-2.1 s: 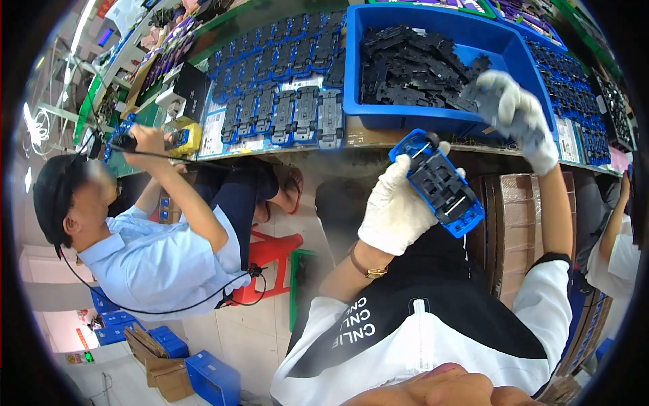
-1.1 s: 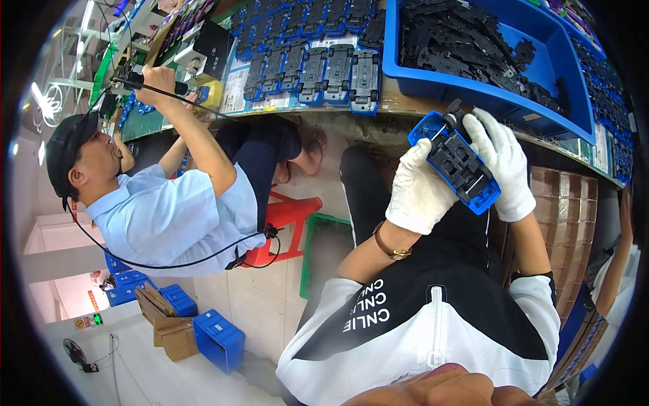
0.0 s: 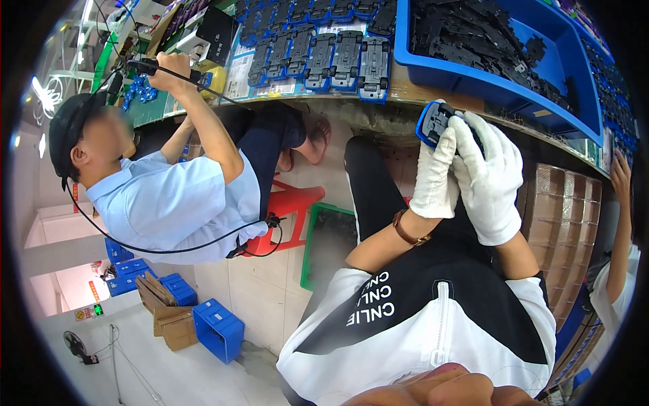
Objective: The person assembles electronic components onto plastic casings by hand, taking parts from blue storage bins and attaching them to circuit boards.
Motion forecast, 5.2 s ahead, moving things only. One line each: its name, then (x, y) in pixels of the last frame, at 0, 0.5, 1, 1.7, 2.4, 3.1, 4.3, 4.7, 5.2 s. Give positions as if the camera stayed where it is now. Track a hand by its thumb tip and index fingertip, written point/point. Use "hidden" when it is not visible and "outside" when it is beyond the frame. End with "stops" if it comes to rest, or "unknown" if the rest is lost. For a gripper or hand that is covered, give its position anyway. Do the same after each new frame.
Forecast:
blue toy car body: (451, 135) (449, 136) (444, 139) (447, 147) (454, 153) (448, 155) (418, 139) (438, 133) (468, 149)
black chassis plate: (453, 134) (450, 135) (446, 139) (447, 149) (451, 155) (447, 157) (417, 140) (437, 134) (467, 150)
left hand: (449, 134)/(445, 110) (399, 135)/(442, 107) (436, 139)/(436, 111) (434, 138)/(428, 112) (402, 129)/(422, 114) (417, 129)/(421, 115) (407, 123)/(417, 119) (441, 115)/(444, 111) (481, 135)/(477, 120)
right hand: (459, 156)/(459, 125) (459, 158)/(461, 129) (456, 165)/(452, 135) (481, 164)/(472, 134) (480, 169)/(482, 139) (473, 172)/(477, 137) (463, 174)/(494, 132) (464, 175)/(494, 138) (495, 173)/(495, 150)

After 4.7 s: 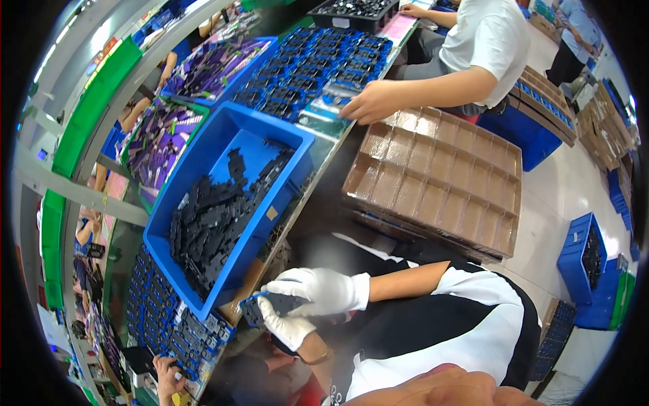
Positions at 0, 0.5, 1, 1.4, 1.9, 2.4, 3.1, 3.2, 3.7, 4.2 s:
blue toy car body: (272, 307) (287, 293) (285, 308) (282, 310) (266, 329) (179, 379) (183, 374) stops
black chassis plate: (272, 308) (288, 294) (285, 308) (283, 311) (266, 329) (179, 379) (183, 374) stops
blue toy car body: hidden hidden hidden hidden hidden hidden (302, 108) (269, 168) (237, 308) (244, 318)
black chassis plate: hidden hidden hidden hidden hidden hidden hidden hidden (228, 166) (202, 175)
left hand: (255, 304)/(257, 293) (268, 295)/(258, 290) (257, 324)/(251, 313) (250, 336)/(245, 324) (255, 345)/(249, 341) (183, 375)/(176, 373) (226, 323)/(214, 307) (250, 294)/(236, 260) (223, 327)/(222, 304) (230, 336)/(224, 311)
right hand: (296, 317)/(273, 284) (299, 294)/(289, 278) (290, 306)/(284, 290) (284, 321)/(279, 295) (269, 350)/(259, 321) (327, 195)/(320, 188) (335, 118)/(338, 109) (306, 172)/(303, 160) (224, 179)/(247, 165) (217, 176)/(203, 170)

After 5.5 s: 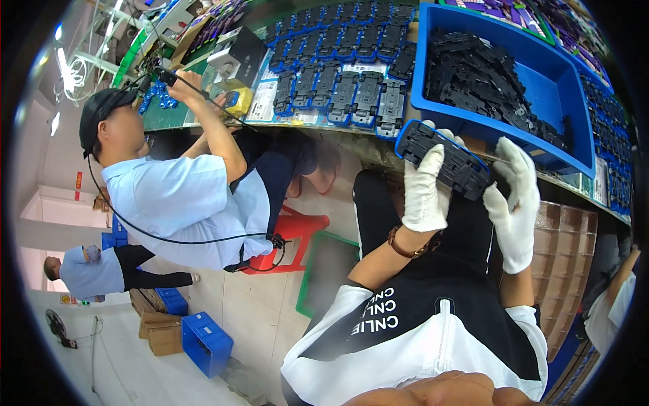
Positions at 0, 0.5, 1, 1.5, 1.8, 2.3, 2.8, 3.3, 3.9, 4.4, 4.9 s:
blue toy car body: (444, 159) (451, 165) (362, 144) (285, 133) (282, 69) (260, 96) (271, 92) (271, 92) (271, 92) (271, 92) hidden
black chassis plate: (446, 160) (451, 165) (362, 144) (284, 133) (282, 69) (260, 96) (271, 92) (271, 92) (271, 92) (271, 92) hidden
blue toy car body: hidden hidden hidden hidden hidden hidden (614, 173) (454, 143) (459, 162) (460, 168) (467, 178)
black chassis plate: hidden hidden hidden hidden hidden hidden hidden hidden (511, 104) (503, 133) (497, 142)
left hand: (442, 149)/(429, 124) (450, 159)/(441, 137) (354, 138)/(333, 130) (278, 133)/(273, 121) (281, 82)/(274, 78) (254, 93)/(244, 92) (455, 145)/(454, 121) (423, 127)/(443, 120) (439, 152)/(447, 119) (444, 157)/(449, 123) (449, 163)/(460, 133)
right hand: (483, 189)/(506, 142) (473, 187)/(477, 160) (456, 186)/(460, 154) (506, 192)/(504, 183) (520, 219)/(519, 210) (605, 209)/(614, 209) (612, 193)/(615, 192) (522, 132)/(525, 118) (527, 108)/(520, 98) (515, 138)/(512, 126) (495, 158)/(493, 147)

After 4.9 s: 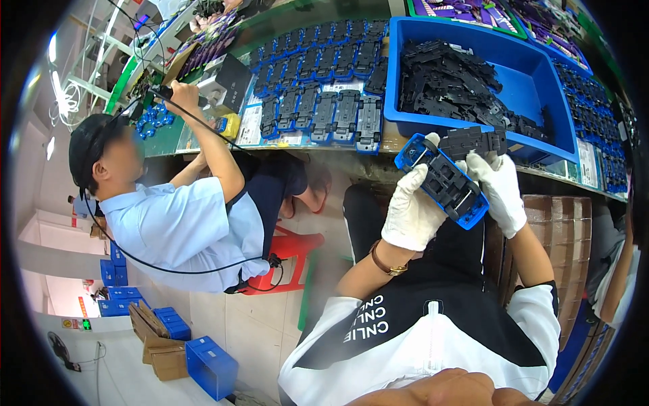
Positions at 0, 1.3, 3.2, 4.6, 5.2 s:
blue toy car body: (442, 181) (418, 166) (359, 162) (250, 123) (244, 123)
black chassis plate: (473, 143) (418, 166) (359, 162) (250, 123) (244, 123)
blue toy car with black chassis: (369, 123) (369, 123) (369, 123) (366, 121) (340, 115)
blue toy car with black chassis: (346, 116) (346, 116) (346, 116) (346, 116) (320, 113)
blue toy car with black chassis: (323, 117) (323, 117) (323, 117) (323, 117) (302, 116)
blue toy car with black chassis: (288, 109) (288, 109) (288, 109) (284, 109) (274, 113)
left hand: (422, 168)/(434, 138) (421, 159)/(410, 139) (355, 160)/(334, 153) (297, 125)/(291, 110) (280, 122)/(275, 109)
right hand: (472, 158)/(470, 149) (444, 185)/(444, 156) (389, 185)/(389, 160) (370, 151)/(370, 118) (346, 146)/(344, 115)

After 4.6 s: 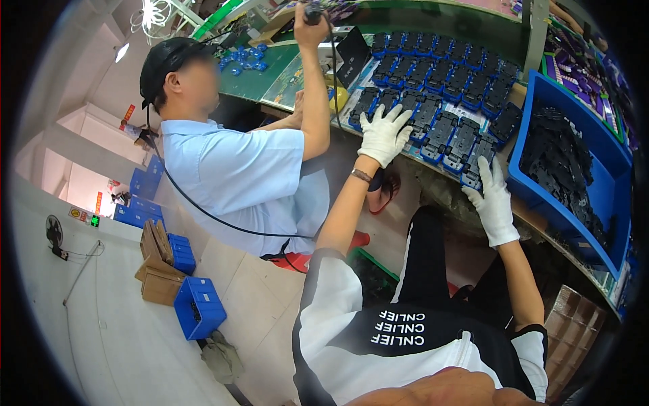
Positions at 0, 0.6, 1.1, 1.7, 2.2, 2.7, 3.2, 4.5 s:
blue toy car body: (385, 107) (372, 105) (362, 104) stops
black chassis plate: (385, 107) (372, 105) (362, 104) stops
blue toy car body: (363, 108) (355, 105) (349, 102) stops
black chassis plate: (363, 108) (355, 105) (349, 102) stops
blue toy car body: hidden hidden hidden hidden (579, 229) (515, 229) (538, 248) (532, 250)
black chassis plate: hidden hidden hidden hidden hidden (572, 137) (608, 187) (546, 222)
blue toy car with black chassis: (481, 160) (461, 143) stops
blue toy car with black chassis: (460, 145) (443, 133) (436, 130) stops
blue toy car with black chassis: (439, 136) (424, 127) (415, 123) stops
blue toy car with black chassis: (406, 111) (392, 108) (381, 107) stops
left hand: (410, 131)/(408, 112) (392, 119)/(390, 104) (386, 144)/(385, 132) (511, 207)/(519, 200) (555, 235)/(564, 215) (504, 211)/(515, 203) (528, 222)/(547, 213) (526, 226)/(538, 215)
right hand: (470, 189)/(484, 159) (453, 175)/(464, 145) unknown

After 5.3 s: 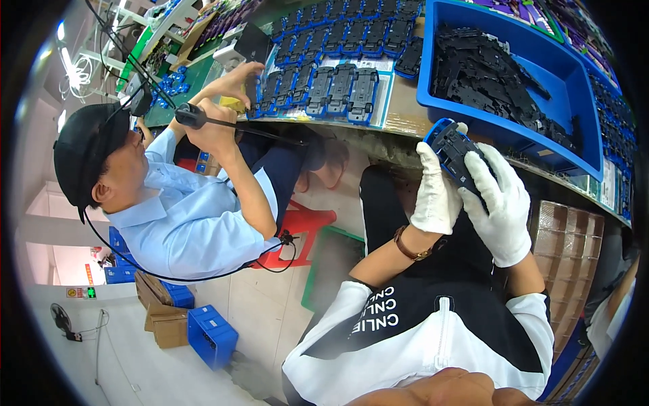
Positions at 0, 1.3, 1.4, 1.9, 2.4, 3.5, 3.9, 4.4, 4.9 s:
blue toy car body: (461, 159) (439, 162) (432, 160) (404, 149) (387, 98) stops
black chassis plate: (462, 159) (438, 163) (432, 160) (403, 148) (388, 96) stops
red plastic stool: (428, 240) (428, 240) (428, 240) (428, 240) (428, 240) (428, 240) (423, 241) (425, 248) (429, 223)
left hand: (415, 145)/(456, 125) (428, 145)/(425, 131) (422, 145)/(414, 131) (396, 133)/(396, 123) (384, 157)/(387, 149) (349, 247)/(354, 249) (392, 240)/(399, 242) (404, 211)/(410, 213) (343, 223)/(347, 222)
right hand: (469, 194)/(472, 157) (459, 196)/(466, 157) (456, 189)/(460, 156) (419, 169)/(416, 178) (383, 114)/(384, 123) unknown

